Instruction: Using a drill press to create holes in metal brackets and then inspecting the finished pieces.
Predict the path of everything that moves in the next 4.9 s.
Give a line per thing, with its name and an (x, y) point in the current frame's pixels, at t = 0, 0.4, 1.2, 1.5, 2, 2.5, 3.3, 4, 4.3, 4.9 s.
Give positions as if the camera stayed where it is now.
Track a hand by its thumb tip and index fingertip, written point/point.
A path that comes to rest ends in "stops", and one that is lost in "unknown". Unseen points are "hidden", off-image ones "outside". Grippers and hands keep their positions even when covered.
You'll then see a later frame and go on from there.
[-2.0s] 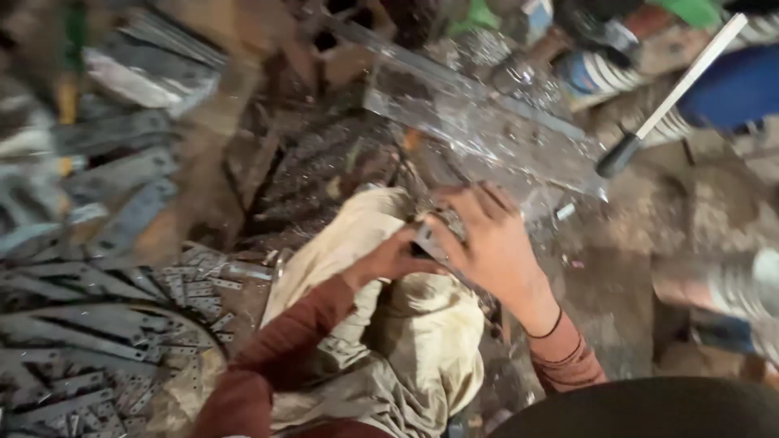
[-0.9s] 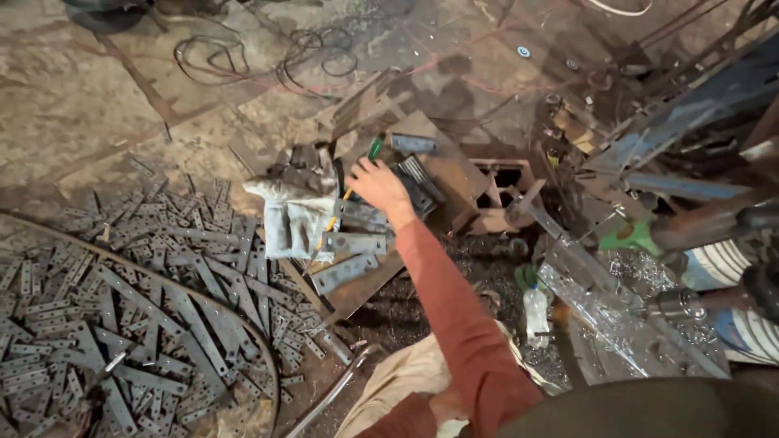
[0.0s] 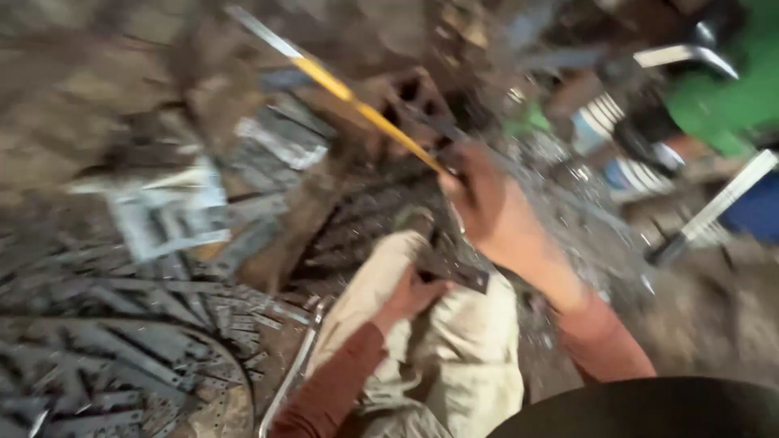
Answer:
screwdriver with green handle and yellow shaft: (389, 130) (598, 369) (682, 363) (665, 308) (666, 267) (670, 259) (659, 239) (679, 219) (687, 222) (694, 240)
brown metal tube with flat bracket end: (448, 265) (474, 300) (472, 292) (485, 285) (483, 289) (475, 287) (485, 284) (482, 279) (484, 271) (476, 268)
left hand: (451, 284)/(442, 265) (471, 316)/(476, 290) (473, 307)/(475, 288) (472, 263)/(472, 233) (473, 301)/(492, 271) (463, 299)/(479, 266) (481, 293)/(497, 268) (480, 287)/(486, 263) (482, 279)/(491, 253) (466, 280)/(462, 230)
right hand: (447, 179)/(454, 158) outside/(633, 397) (762, 380)/outside (739, 326)/outside (722, 274)/outside (717, 260)/outside (718, 232)/outside (742, 199)/outside (739, 180)/(758, 156) (709, 185)/(752, 160)

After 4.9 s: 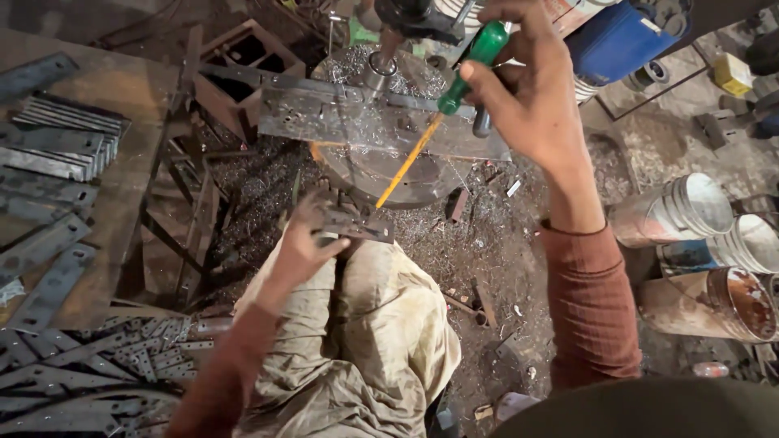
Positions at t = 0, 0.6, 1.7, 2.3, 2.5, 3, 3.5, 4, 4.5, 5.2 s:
screwdriver with green handle and yellow shaft: (428, 133) (450, 165) (371, 248) (366, 243) (382, 244) (390, 219) (376, 248) (369, 255) (393, 280) (396, 283)
brown metal tube with flat bracket end: (357, 231) (358, 233) (255, 212) (234, 191) (216, 169) (253, 88) (242, 122) (235, 125) (243, 144) (249, 153)
left hand: (351, 247)/(328, 200) (338, 238)/(353, 232) (250, 204)/(269, 203) (233, 189)/(254, 187) (215, 170)/(224, 162) (254, 87)/(271, 88) (247, 134)/(266, 131) (248, 143)/(269, 143) (250, 155)/(272, 149) (255, 161)/(279, 159)
right hand: (467, 64)/(491, 20) (504, 113)/(511, 61) (430, 297)/(410, 256) (440, 270)/(409, 252) (429, 293)/(426, 252) (420, 285)/(422, 245) (411, 305)/(417, 287) (411, 315)/(412, 292) (437, 341)/(438, 319) (438, 344)/(438, 320)

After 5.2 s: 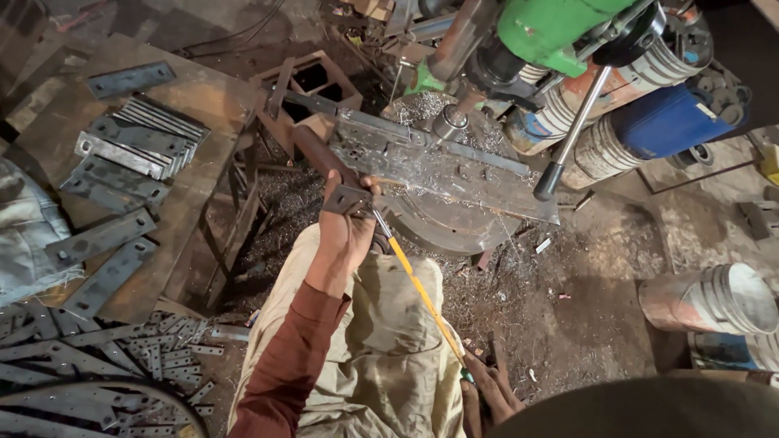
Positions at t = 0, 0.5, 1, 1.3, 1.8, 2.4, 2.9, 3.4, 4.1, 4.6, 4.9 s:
screwdriver with green handle and yellow shaft: (433, 311) (442, 307) (444, 301) (431, 269) (384, 245) (388, 248) (386, 246) (384, 259) (389, 261) (391, 268) (389, 269)
brown metal tube with flat bracket end: (326, 165) (329, 163) (333, 142) (314, 113) (290, 58) (311, 74) (337, 72) (338, 73) (336, 79) (338, 82) (341, 85)
left hand: (331, 173)/(350, 175) (335, 170)/(352, 171) (345, 158)/(357, 160) (326, 123)/(341, 127) (295, 73)/(310, 80) (317, 91)/(328, 91) (343, 92)/(352, 88) (346, 95)/(354, 103) (344, 104)/(350, 99) (344, 110)/(351, 103) (348, 110)/(356, 109)
right hand: (467, 380)/(471, 355) (475, 381)/(480, 357) (485, 371)/(486, 348) (467, 340)/(466, 317) (416, 299)/(412, 280) (400, 311)/(406, 289) (397, 322)/(403, 296) (408, 328)/(405, 308) (415, 332)/(416, 312) (414, 339)/(410, 315) (413, 338)/(412, 311)

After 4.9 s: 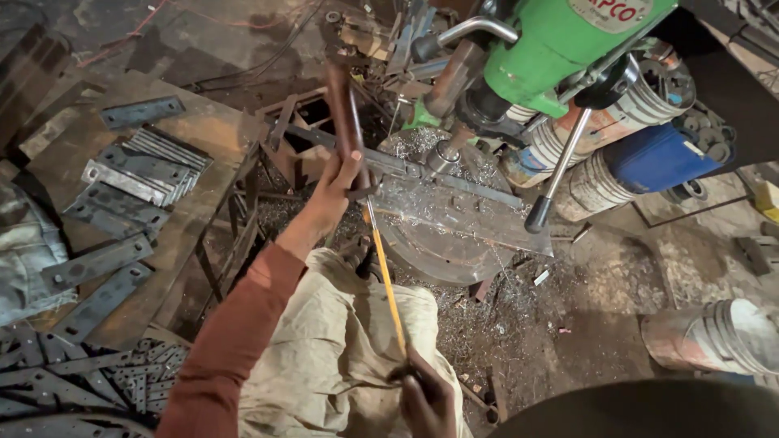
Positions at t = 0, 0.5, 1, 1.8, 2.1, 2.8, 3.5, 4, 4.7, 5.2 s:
screwdriver with green handle and yellow shaft: (392, 304) (414, 320) (412, 321) (411, 317) (426, 319) (407, 330) (412, 319) (397, 330) (386, 317) (377, 330)
brown metal tube with flat bracket end: (348, 130) (326, 156) (330, 160) (332, 162) (329, 157) (327, 143) (326, 141) (335, 137) (321, 137) (322, 143)
left hand: (355, 153)/(362, 151) (327, 162)/(347, 170) (330, 166)/(353, 175) (334, 168)/(354, 178) (338, 166)/(361, 180) (333, 166)/(345, 162) (335, 164)/(345, 155) (341, 163)/(353, 155) (326, 166)/(344, 163) (329, 168)/(346, 171)
right hand: (415, 376)/(415, 347) (437, 392)/(443, 367) (435, 391)/(441, 368) (436, 387)/(443, 365) (453, 387)/(455, 362) (441, 388)/(454, 368) (446, 383)/(447, 367) (431, 394)/(427, 375) (419, 392)/(420, 370) (403, 405)/(403, 377)

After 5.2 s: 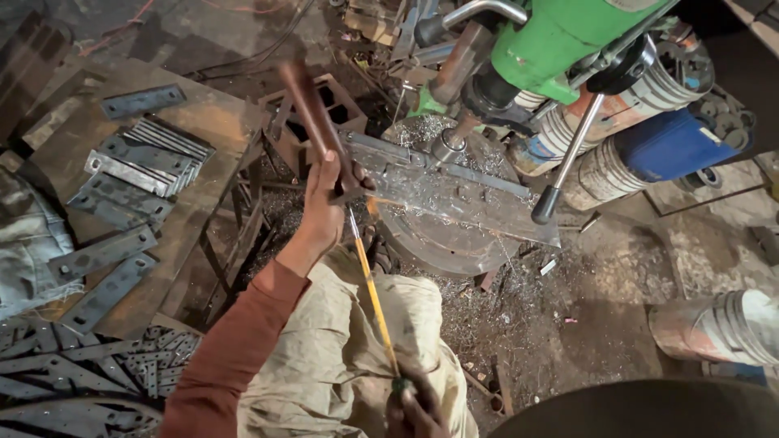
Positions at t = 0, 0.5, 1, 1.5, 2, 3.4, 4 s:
screwdriver with green handle and yellow shaft: (380, 319) (406, 317) (409, 319) (405, 323) (405, 324) (401, 322) (367, 354)
brown metal tube with flat bracket end: (323, 129) (320, 144) (319, 175) (311, 174) (310, 175) (296, 141) (319, 142)
left hand: (330, 154)/(347, 158) (335, 162)/(344, 151) (310, 171)/(344, 173) (304, 173)/(334, 185) (305, 176)/(335, 189) (303, 163)/(327, 149) (304, 159)/(339, 154)
right hand: (407, 393)/(406, 365) (427, 384)/(434, 365) (432, 385)/(440, 366) (432, 386)/(437, 366) (433, 384)/(438, 367) (439, 393)/(431, 371) (400, 423)/(397, 397)

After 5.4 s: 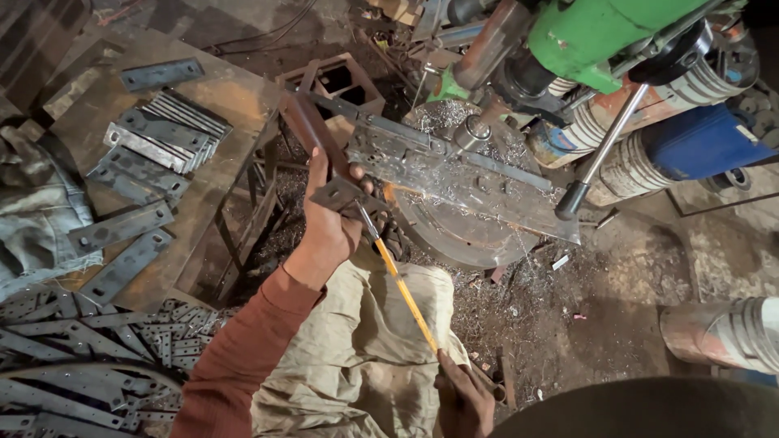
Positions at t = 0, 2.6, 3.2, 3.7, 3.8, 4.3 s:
screwdriver with green handle and yellow shaft: (415, 311) hidden (379, 320) (388, 320) (393, 320) (425, 324)
brown metal tube with flat bracket end: (321, 151) (295, 145) (309, 172) (317, 172) (311, 165) (307, 158)
left hand: (316, 152)/(341, 156) (289, 157)/(322, 147) (294, 170)/(325, 185) (304, 170)/(331, 185) (301, 169)/(328, 178) (310, 171)/(327, 170)

